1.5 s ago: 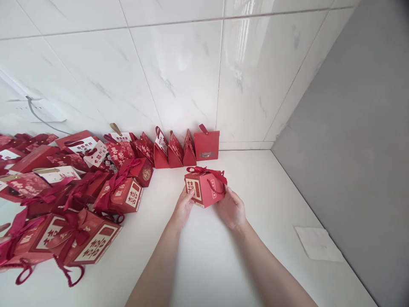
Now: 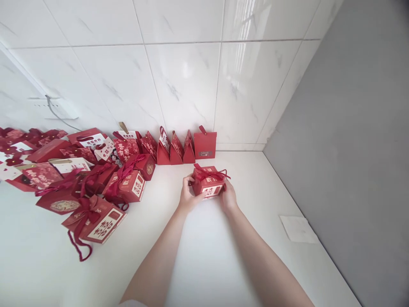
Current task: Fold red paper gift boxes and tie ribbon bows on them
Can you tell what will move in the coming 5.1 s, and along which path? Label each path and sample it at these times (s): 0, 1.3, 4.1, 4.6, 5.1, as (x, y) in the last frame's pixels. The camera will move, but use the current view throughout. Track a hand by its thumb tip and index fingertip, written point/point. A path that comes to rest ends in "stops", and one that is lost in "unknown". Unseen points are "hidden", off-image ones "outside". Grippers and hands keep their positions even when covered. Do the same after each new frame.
red hexagonal gift box with ribbon bow: (208, 182) (198, 204) hidden hidden hidden
red hexagonal gift box with ribbon bow: (95, 220) (95, 220) (95, 220) (162, 213) (200, 189)
left hand: (206, 193)/(194, 181) (204, 210)/(197, 178) unknown
right hand: (223, 177)/(216, 176) (225, 185)/(214, 187) (206, 198)/(204, 199) (205, 196)/(202, 197) (222, 185)/(211, 185)

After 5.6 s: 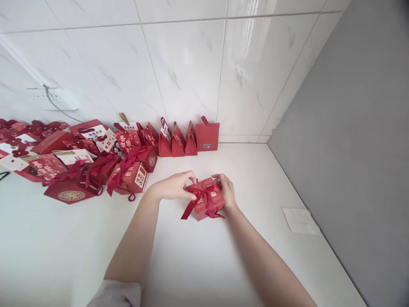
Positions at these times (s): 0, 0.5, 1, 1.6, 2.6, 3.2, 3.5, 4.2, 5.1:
red hexagonal gift box with ribbon bow: (206, 199) (204, 197) (206, 196) (208, 202) (205, 199) (205, 200) (206, 199) (207, 200) (200, 187)
left hand: (196, 197)/(196, 186) (191, 187)/(192, 187) (199, 186)/(200, 181) (200, 186)/(204, 190) (203, 187)/(202, 190) (203, 193)/(202, 195) (208, 192)/(205, 194) (209, 187)/(205, 191) (192, 182)/(194, 178)
right hand: (221, 174)/(213, 178) (217, 172)/(216, 178) (220, 191)/(218, 196) (215, 194)/(215, 201) (214, 182)/(223, 193) (208, 179)/(221, 190) (206, 180)/(216, 190) (210, 182)/(216, 189) (202, 207)/(193, 208)

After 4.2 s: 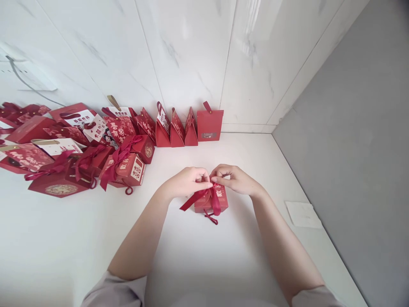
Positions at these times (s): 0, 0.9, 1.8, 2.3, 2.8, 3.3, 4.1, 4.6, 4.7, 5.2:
red hexagonal gift box with ribbon bow: (210, 197) (202, 183) (200, 186) (202, 186) (206, 193) (208, 192) (211, 195) stops
left hand: (213, 184)/(208, 188) (194, 178)/(196, 174) (197, 180)/(193, 179) (195, 181)/(197, 182) (199, 185)/(204, 188) (205, 188)/(204, 188) (209, 190)/(209, 192) (208, 190)/(208, 192) (208, 190)/(208, 192) (207, 183)/(199, 186)
right hand: (214, 179)/(220, 186) (205, 204)/(195, 206) (216, 208)/(217, 216) (205, 228)/(209, 232) (220, 189)/(213, 181) (215, 184)/(217, 190) (219, 184)/(212, 187) (220, 183)/(215, 188) (220, 183)/(215, 189) (219, 183)/(219, 190)

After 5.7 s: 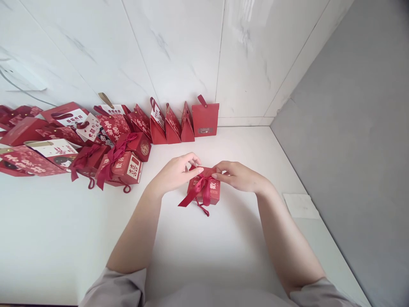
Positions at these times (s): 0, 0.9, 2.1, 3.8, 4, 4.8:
left hand: (201, 169)/(199, 167) (204, 183)/(195, 189) (199, 191)/(188, 202) unknown
right hand: (214, 175)/(218, 182) (215, 175)/(217, 183) (215, 178)/(218, 186) (215, 175)/(213, 183) (214, 176)/(220, 186) (220, 169)/(217, 175)

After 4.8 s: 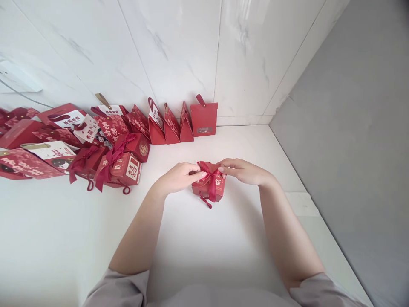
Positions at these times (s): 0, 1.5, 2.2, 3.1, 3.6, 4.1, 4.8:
red hexagonal gift box with ribbon bow: (209, 182) (212, 184) (216, 184) (216, 186) (214, 190) stops
left hand: (206, 173)/(194, 182) (205, 182)/(193, 190) (209, 185)/(197, 192) (211, 174)/(212, 167) (213, 180)/(211, 183) (212, 183)/(212, 186) (205, 189)/(192, 199)
right hand: (220, 169)/(216, 175) (221, 173)/(227, 178) (221, 171)/(219, 175) (219, 168)/(218, 176) (216, 173)/(217, 181) (220, 174)/(223, 182) (224, 183)/(224, 183)

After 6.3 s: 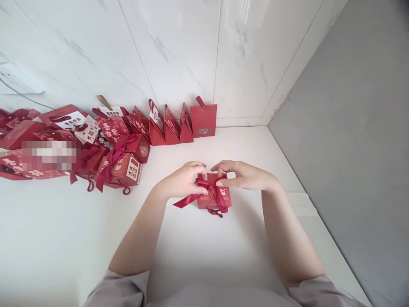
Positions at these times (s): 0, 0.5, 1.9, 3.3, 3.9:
left hand: (208, 192)/(206, 183) (208, 194)/(200, 190) (201, 196)/(194, 184) (205, 198)/(195, 190) (203, 198)/(197, 187)
right hand: (219, 184)/(223, 184) (222, 175)/(221, 175) (232, 196)/(233, 192) (227, 191)/(236, 195) (228, 191)/(237, 193)

